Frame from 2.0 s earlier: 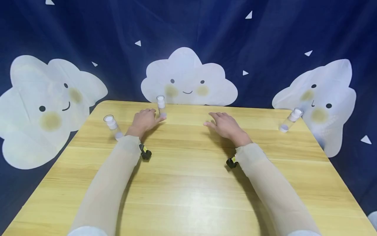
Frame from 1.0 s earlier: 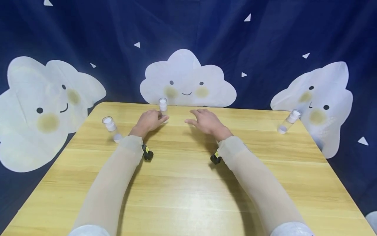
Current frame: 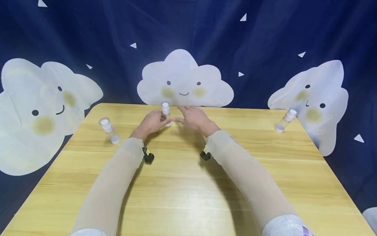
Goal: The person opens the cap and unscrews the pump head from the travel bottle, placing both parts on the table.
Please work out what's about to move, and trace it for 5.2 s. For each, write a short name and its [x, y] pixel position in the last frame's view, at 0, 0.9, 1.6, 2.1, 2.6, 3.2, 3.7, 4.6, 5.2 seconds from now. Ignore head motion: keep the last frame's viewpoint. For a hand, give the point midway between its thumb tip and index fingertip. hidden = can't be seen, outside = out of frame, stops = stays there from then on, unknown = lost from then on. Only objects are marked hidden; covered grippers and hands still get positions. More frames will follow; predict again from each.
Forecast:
clear travel bottle: [167, 115] [171, 121] [178, 127] [183, 131] [189, 139] [194, 147] stops
clear plastic cap: [166, 105] [170, 111] [177, 116] [182, 121] [189, 129] [195, 137] stops
white pump head: [166, 107] [170, 112] [177, 118] [182, 122] [189, 130] [194, 139] stops
left hand: [167, 119] [170, 125] [177, 131] [182, 132] [188, 139] [194, 148] stops
right hand: [174, 112] [168, 114] [176, 122] [182, 128] [188, 134] [193, 144] [191, 142] stops

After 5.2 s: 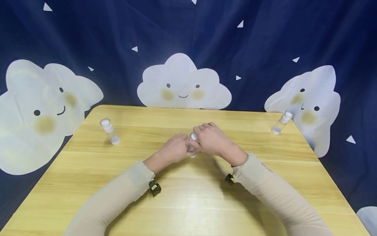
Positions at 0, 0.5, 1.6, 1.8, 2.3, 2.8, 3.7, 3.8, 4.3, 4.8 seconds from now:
clear plastic cap: [194, 136] [194, 136] [193, 135] [193, 135] [194, 135] [193, 136] [203, 123] [206, 124] [221, 132] [231, 139]
right hand: [192, 140] [191, 141] [191, 139] [191, 139] [191, 139] [191, 140] [200, 127] [203, 128] [217, 135] [229, 143]

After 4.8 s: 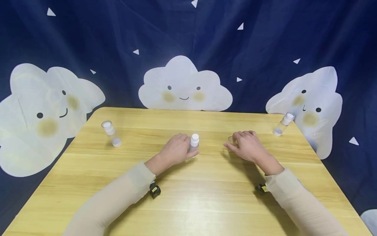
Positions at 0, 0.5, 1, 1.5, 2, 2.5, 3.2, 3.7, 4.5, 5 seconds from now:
right hand: [230, 144] [235, 147] [234, 140] [210, 141] [195, 142] [192, 144] stops

